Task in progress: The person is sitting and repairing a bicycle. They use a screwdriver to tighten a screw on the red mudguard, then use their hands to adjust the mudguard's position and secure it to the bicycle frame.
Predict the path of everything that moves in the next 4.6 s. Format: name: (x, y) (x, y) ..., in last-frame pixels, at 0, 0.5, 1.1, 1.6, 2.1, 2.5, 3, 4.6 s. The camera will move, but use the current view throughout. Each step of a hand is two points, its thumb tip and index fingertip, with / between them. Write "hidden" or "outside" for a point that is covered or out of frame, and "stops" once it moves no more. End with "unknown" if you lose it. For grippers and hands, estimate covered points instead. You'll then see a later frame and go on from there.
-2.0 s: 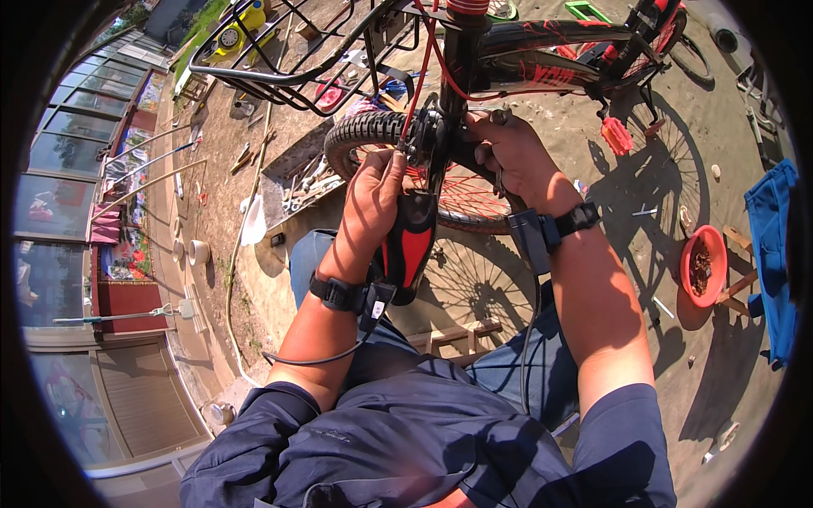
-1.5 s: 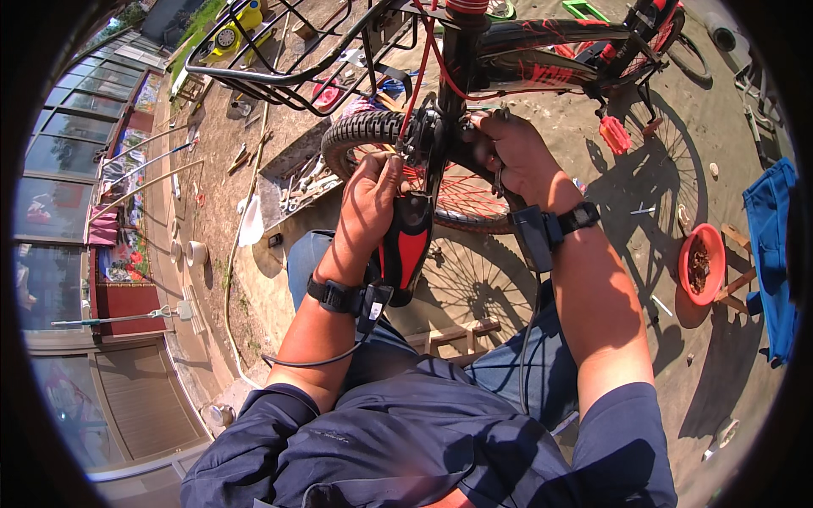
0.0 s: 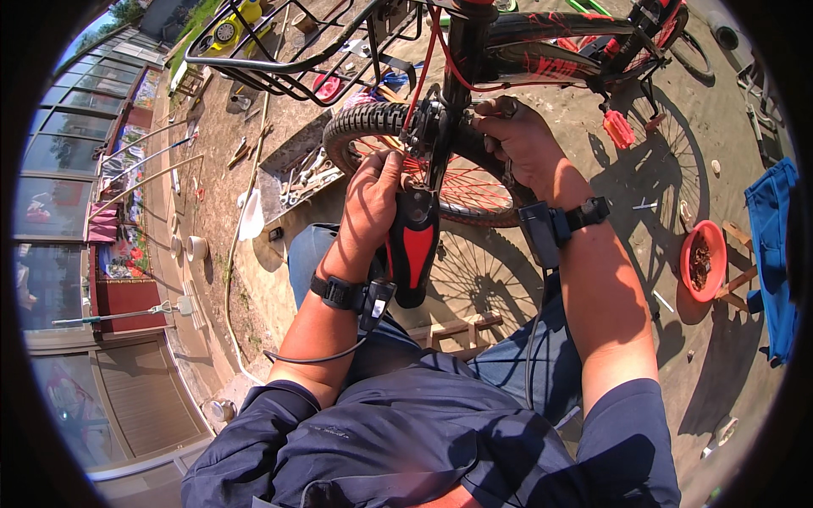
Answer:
red and black mudguard: (413, 248) (414, 248) (415, 248) (425, 259) (443, 277) (482, 249) (528, 186) (530, 152)
metal wrench: (507, 152) (502, 155) (503, 153) (513, 156) (519, 205) (547, 224) (596, 201) (593, 188)
left hand: (395, 151)/(406, 159) (397, 152)/(407, 163) (402, 155)/(410, 164) (416, 178)/(418, 176) (425, 199)/(439, 194) (448, 191)/(454, 173) (474, 153)/(470, 141) (477, 162)/(483, 149)
right hand: (475, 118)/(479, 115) (479, 107)/(473, 114) (470, 113)/(470, 119) (479, 119)/(483, 122) (480, 188)/(489, 187) (518, 192)/(520, 199) (582, 182)/(582, 188) (582, 152)/(580, 160)

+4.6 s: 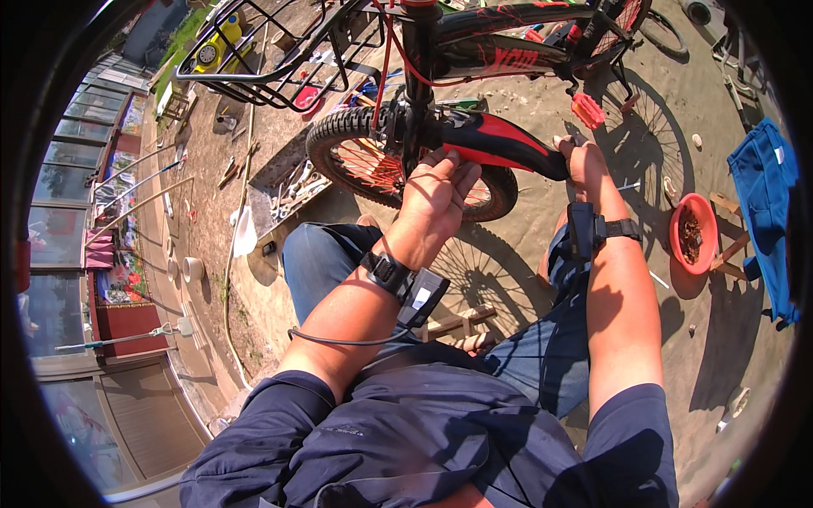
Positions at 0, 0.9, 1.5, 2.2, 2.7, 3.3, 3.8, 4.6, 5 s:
red and black mudguard: (503, 142) (489, 144) (477, 148) (490, 149) (482, 142) (473, 142) (471, 146) (463, 149) (463, 149)
metal wrench: (570, 171) hidden hidden (560, 154) (510, 95) (470, 95) (471, 98) (463, 104) (463, 105)
left hand: (450, 155)/(456, 143) (461, 166)/(469, 161) (457, 168)/(465, 167) (461, 152)/(473, 154) (465, 149)/(473, 139) (466, 151)/(473, 139) (464, 152)/(473, 145) stops
right hand: (555, 138)/(556, 146) (531, 140)/(535, 147) (523, 153)/(526, 160) (549, 128)/(552, 136) (481, 107)/(490, 114) (449, 109)/(454, 109) (450, 110)/(454, 105) (437, 114)/(448, 107) (439, 115)/(446, 107)

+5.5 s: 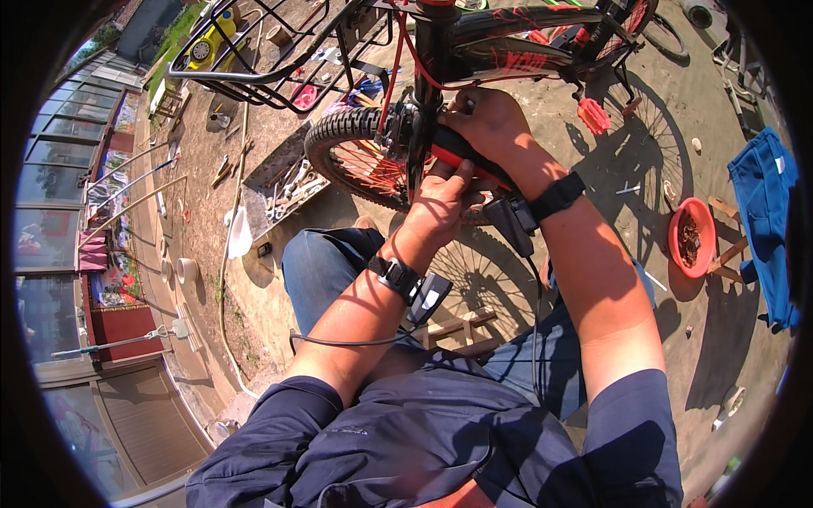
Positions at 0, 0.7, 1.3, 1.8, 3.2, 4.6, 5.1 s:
red and black mudguard: (467, 154) (474, 154) (488, 153) (485, 151) (462, 154) (453, 152) (453, 153)
metal wrench: (467, 105) (478, 106) (537, 150) (508, 113) (471, 117) (466, 119) (463, 120)
right hand: (441, 118)/(456, 110) (454, 112)/(458, 110) (535, 115)/(519, 105) (475, 111)/(473, 111) (448, 123)/(453, 116) (449, 125)/(456, 116) (446, 123)/(457, 111)

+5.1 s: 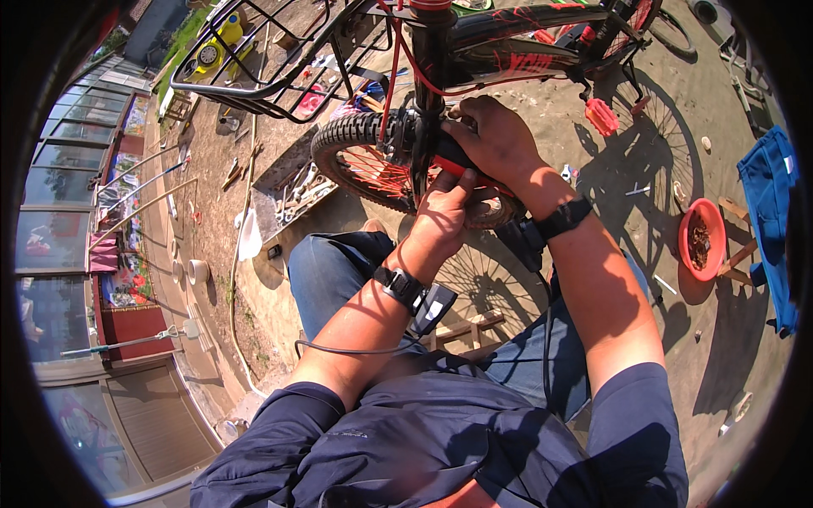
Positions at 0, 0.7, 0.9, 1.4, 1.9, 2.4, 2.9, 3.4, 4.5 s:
left hand: (467, 166)/(476, 161) (467, 166)/(477, 163) (468, 174)/(478, 171) (425, 213)/(432, 213) (363, 223)/(361, 215) (339, 232)/(335, 222) (345, 233)/(338, 224) (347, 234)/(340, 224) (351, 236)/(343, 226)

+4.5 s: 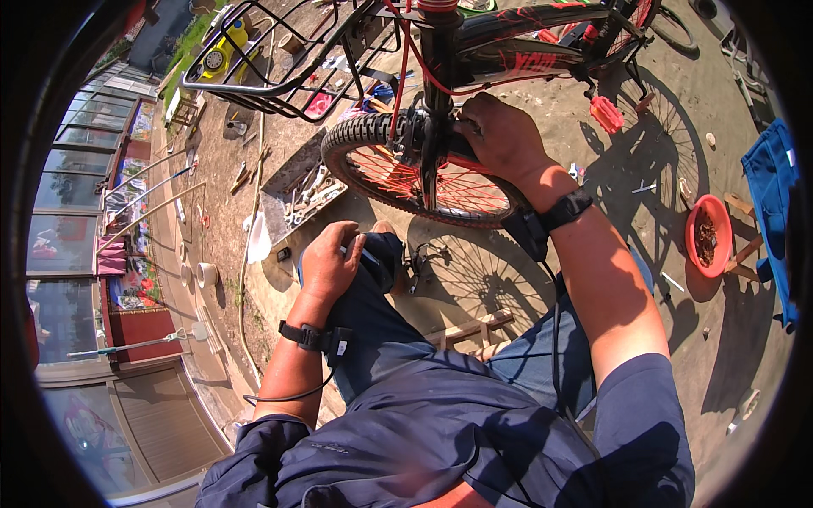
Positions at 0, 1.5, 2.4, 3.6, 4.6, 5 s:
metal wrench: (473, 124) (484, 180) (521, 115) (486, 164) (501, 98) (498, 114)
left hand: (361, 237)/(353, 227) (484, 206)/(493, 208) (440, 168)/(426, 156) (441, 172)/(423, 164) stops
right hand: (459, 124)/(467, 120) (484, 142)/(471, 131) (513, 116)/(511, 129) (478, 158)/(470, 148) (512, 76)/(512, 84) (511, 101)/(515, 113)

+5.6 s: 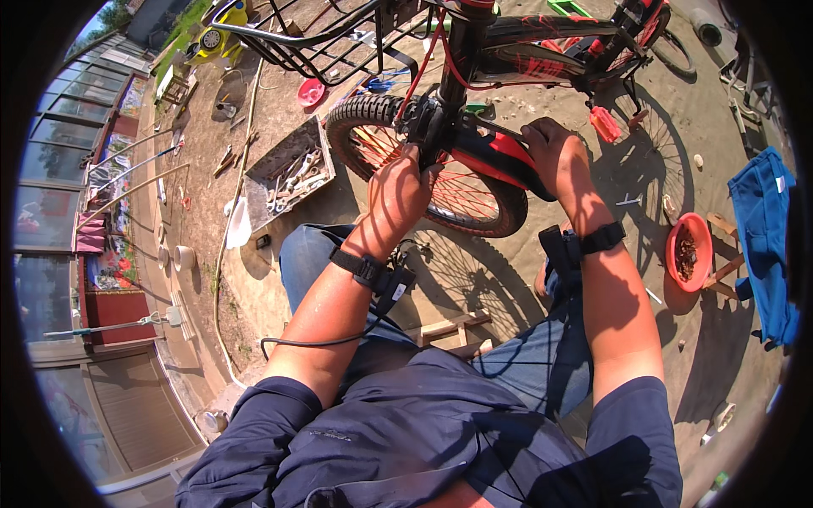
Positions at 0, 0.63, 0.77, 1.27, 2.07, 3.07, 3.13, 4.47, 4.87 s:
metal wrench: (503, 130) (477, 137) (478, 143) (497, 92) (509, 123) (519, 147) (516, 147) (529, 130) (533, 147)
left hand: (436, 168)/(417, 159) (435, 166)/(421, 155) (437, 167)/(421, 155) (440, 169)/(423, 156) (450, 169)/(431, 159) (453, 167)/(434, 159) (453, 168)/(434, 159) (466, 174)/(448, 162) (464, 173)/(446, 163)
right hand: (525, 129)/(526, 132) (486, 176)/(481, 155) (477, 177)/(474, 161) (498, 82)/(499, 87) (521, 112)/(526, 125) (537, 168)/(540, 152) (536, 175)/(535, 152) (544, 115)/(544, 124) (554, 146)/(553, 156)

